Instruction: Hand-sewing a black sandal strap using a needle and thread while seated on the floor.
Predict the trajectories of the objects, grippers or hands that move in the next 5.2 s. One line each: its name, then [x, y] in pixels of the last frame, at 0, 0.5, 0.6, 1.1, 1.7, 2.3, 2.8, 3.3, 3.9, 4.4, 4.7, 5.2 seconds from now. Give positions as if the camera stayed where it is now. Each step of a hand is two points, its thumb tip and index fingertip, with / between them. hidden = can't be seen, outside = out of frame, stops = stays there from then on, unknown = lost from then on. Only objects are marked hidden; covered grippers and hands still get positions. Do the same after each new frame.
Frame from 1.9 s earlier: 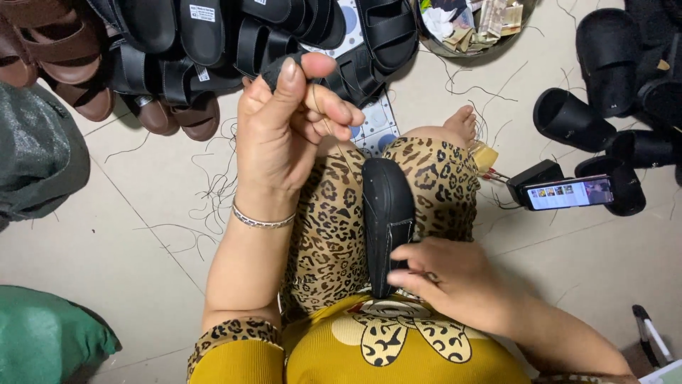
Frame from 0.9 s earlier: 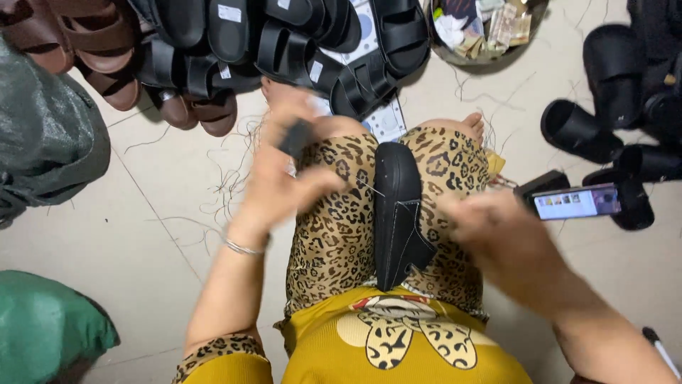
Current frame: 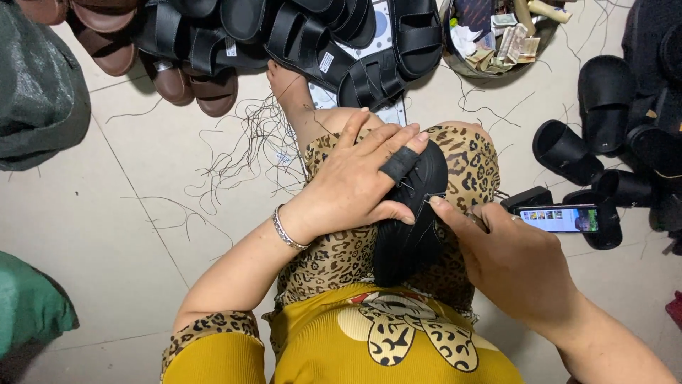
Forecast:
black slide sandal: [411, 213] [410, 214] [410, 214] [411, 216] [418, 200] stops
wooden-handled sewing awl: [477, 219] [479, 221] [479, 221] [471, 210] [453, 203] [538, 241] [481, 215] [480, 213] [468, 218] [458, 222] hidden hidden
length of sewing thread: [409, 190] [409, 190] [409, 190] [409, 190] [419, 201] [438, 201] [435, 203] [432, 200] [424, 197] [440, 203] [454, 179] [434, 150]
left hand: [416, 223]/[421, 134] [411, 226]/[423, 135] [411, 226]/[423, 135] [415, 222]/[420, 134] [398, 263]/[416, 234] [376, 179]/[380, 166] [425, 190]/[405, 190] [408, 187]/[406, 180] [404, 191]/[399, 181] [416, 173]/[434, 169] [421, 27]/[437, 7] outside
right hand: [460, 237]/[440, 205] [466, 240]/[441, 207] [465, 240]/[442, 207] [455, 229]/[441, 201] [438, 206]/[443, 177] [509, 253]/[502, 207] [438, 225]/[447, 182] [466, 203]/[453, 191] [439, 195]/[427, 185] [435, 219]/[439, 177] [452, 238]/[446, 236] [466, 176]/[465, 207]

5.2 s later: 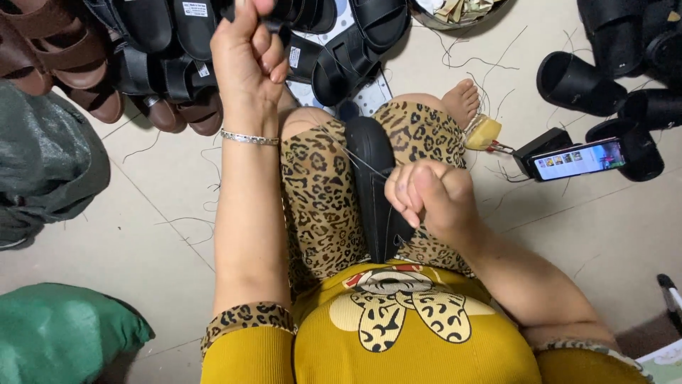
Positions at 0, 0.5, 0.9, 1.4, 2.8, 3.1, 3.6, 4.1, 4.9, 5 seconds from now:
black slide sandal: [376, 192] [376, 192] [376, 192] [376, 192] [376, 192] [376, 192] [359, 193] [358, 197] [354, 204] [353, 205]
red-handled thread snips: [499, 147] [499, 147] [475, 154] [451, 162] [308, 254] [335, 229] [336, 236] [332, 241] [326, 230] [324, 229]
length of sewing thread: [360, 162] [348, 180] [348, 180] [348, 180] [322, 187] [325, 169] [334, 166] hidden hidden hidden
left hand: outside/[262, 10] [152, 157]/[161, 154] [164, 194]/[169, 197] [178, 182]/[180, 182] [318, 193]/[327, 207] [317, 174]/[319, 176] [351, 182]/[324, 177] [359, 184]/[325, 177] [365, 185]/[329, 181] [364, 182]/[328, 182]
right hand: [413, 173]/[419, 206] [520, 119]/[515, 115] [442, 157]/[448, 160] [432, 155]/[431, 157] [355, 165]/[366, 152] [385, 154]/[392, 129] [384, 156]/[397, 127] [386, 153]/[400, 127] [393, 145]/[408, 117] [392, 144]/[407, 116]

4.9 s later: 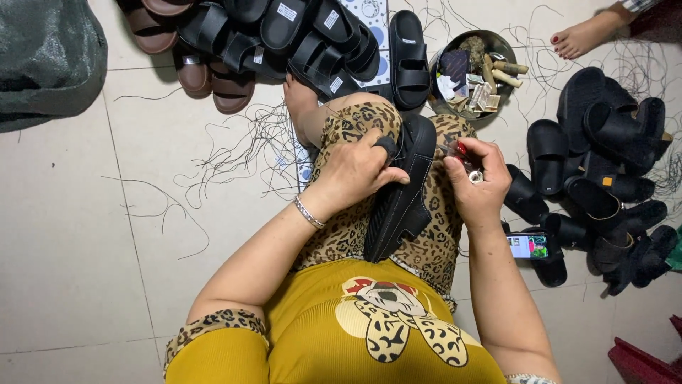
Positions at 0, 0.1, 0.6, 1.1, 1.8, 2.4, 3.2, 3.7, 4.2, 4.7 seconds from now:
black slide sandal: [401, 189] [401, 189] [400, 190] [393, 192] [393, 192] [404, 150] [414, 155] [367, 117] outside outside
wooden-handled sewing awl: [475, 176] [476, 176] [477, 175] [471, 174] [522, 184] [476, 249] [454, 239] [455, 238] [454, 236] [460, 217]
red-handled thread snips: [455, 149] [455, 149] [460, 148] [448, 156] [502, 150] [496, 207] [469, 194] [468, 199] [466, 193] [463, 189]
left hand: [407, 181]/[374, 168] [408, 179]/[374, 169] [410, 180]/[376, 169] [379, 133]/[378, 151] [374, 118]/[372, 129] [349, 138]/[346, 67] [356, 219]/[350, 180] [292, 167]/[303, 177] outside/[219, 13] [329, 176]/[330, 189]
right hand: [442, 158]/[460, 143] [442, 158]/[460, 142] [443, 157]/[460, 141] [438, 165]/[457, 147] [499, 160]/[501, 153] [514, 207]/[498, 201] [485, 192]/[471, 188] [485, 192]/[471, 189] [481, 191]/[468, 187] [470, 181]/[465, 187]

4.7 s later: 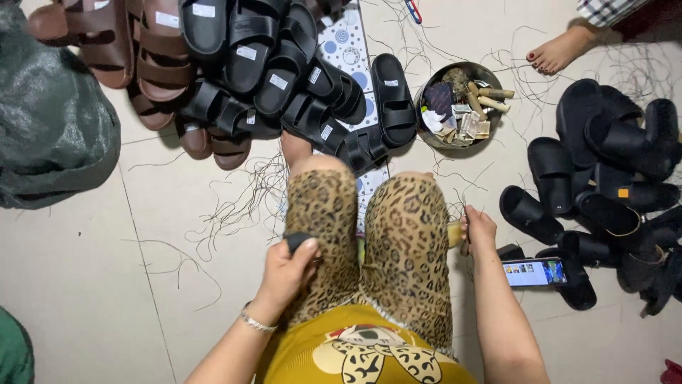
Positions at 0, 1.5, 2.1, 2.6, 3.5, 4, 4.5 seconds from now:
black slide sandal: [393, 99] [372, 269] [377, 215] [374, 223] [384, 227] [391, 231] [393, 237]
wooden-handled sewing awl: [466, 243] [472, 283] [439, 301] [404, 311] [429, 324] stops
red-handled thread snips: [465, 213] hidden hidden hidden [447, 238] stops
left hand: [312, 246]/[315, 257] [291, 281]/[318, 253] [378, 306]/[361, 250] [369, 320]/[361, 250] [381, 321]/[376, 258] [392, 323]/[386, 263] [389, 326]/[383, 268]
right hand: [470, 206]/[466, 212] [483, 240]/[473, 223] [436, 289]/[434, 257] [398, 312]/[377, 292] [379, 348]/[375, 330] outside unknown

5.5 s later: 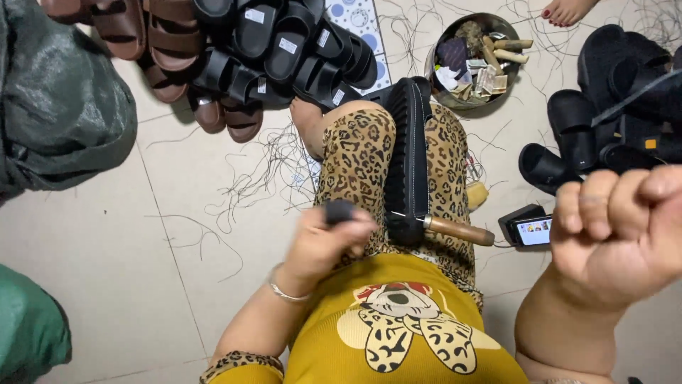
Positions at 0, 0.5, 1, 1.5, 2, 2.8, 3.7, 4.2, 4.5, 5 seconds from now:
black slide sandal: [407, 160] [407, 160] [407, 160] [407, 160] [407, 160] [396, 141] [396, 134] [397, 139] [397, 139] [404, 149]
wooden-handled sewing awl: [456, 229] [428, 222] [529, 250] [461, 246] [451, 234] [434, 215] [409, 208] [443, 221] [466, 229] [463, 242]
length of sewing thread: [389, 217] [371, 209] [406, 203] [394, 215] [394, 213] [380, 203] [383, 203] [407, 208] [414, 207] [419, 211]
left hand: [365, 235]/[369, 235] [346, 202]/[350, 205] [350, 205]/[339, 210] [299, 199]/[292, 179] [281, 190]/[277, 191] [391, 225]/[384, 157] [388, 216]/[383, 172] [382, 199]/[385, 187] [363, 171]/[357, 147] [417, 233]/[405, 178]
right hand: [671, 190]/[641, 198] [419, 227]/[420, 204] [516, 252]/[502, 230] [443, 244]/[441, 232] [606, 269]/[598, 249] [428, 221]/[410, 203] [406, 209]/[403, 195] [479, 234]/[448, 203] [449, 232]/[446, 237] [442, 245]/[435, 247]

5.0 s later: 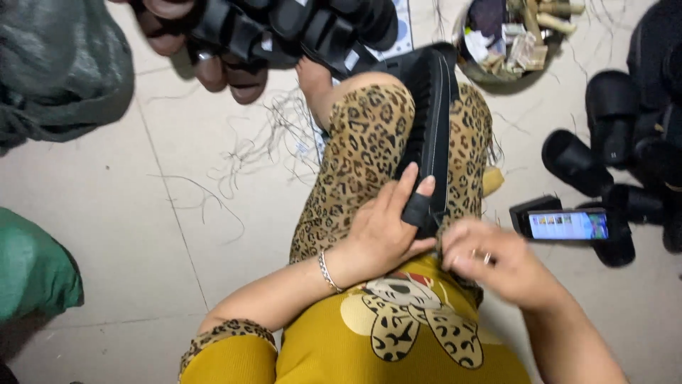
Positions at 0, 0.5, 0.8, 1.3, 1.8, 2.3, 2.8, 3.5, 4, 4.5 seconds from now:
black slide sandal: [428, 144] [431, 146] [425, 141] [421, 147] [416, 151] [421, 153] [418, 157] [418, 157] [423, 154] [423, 155]
wooden-handled sewing awl: [484, 257] [492, 232] [495, 220] [464, 232] [491, 222] [588, 278] [578, 254] [556, 204] [445, 242] [424, 223]
length of sewing thread: [438, 219] [437, 212] [435, 212] [428, 218] [425, 212] [413, 209] [440, 219] [448, 204] [443, 175] [443, 175]
left hand: [433, 239]/[427, 181] [430, 238]/[427, 182] [428, 227]/[418, 171] [423, 230]/[416, 174] [419, 230]/[414, 174] [403, 237]/[381, 203] [356, 160]/[375, 160] [274, 112]/[275, 116] [407, 253]/[411, 171] [411, 242]/[407, 164]
right hand: [460, 259]/[452, 260] [562, 191]/[566, 192] [479, 208]/[480, 203] [440, 230]/[447, 210] [476, 210]/[475, 207] [611, 249]/[620, 236] [454, 306]/[454, 313] [546, 185]/[561, 156] [459, 252]/[436, 224] [436, 230]/[434, 218]

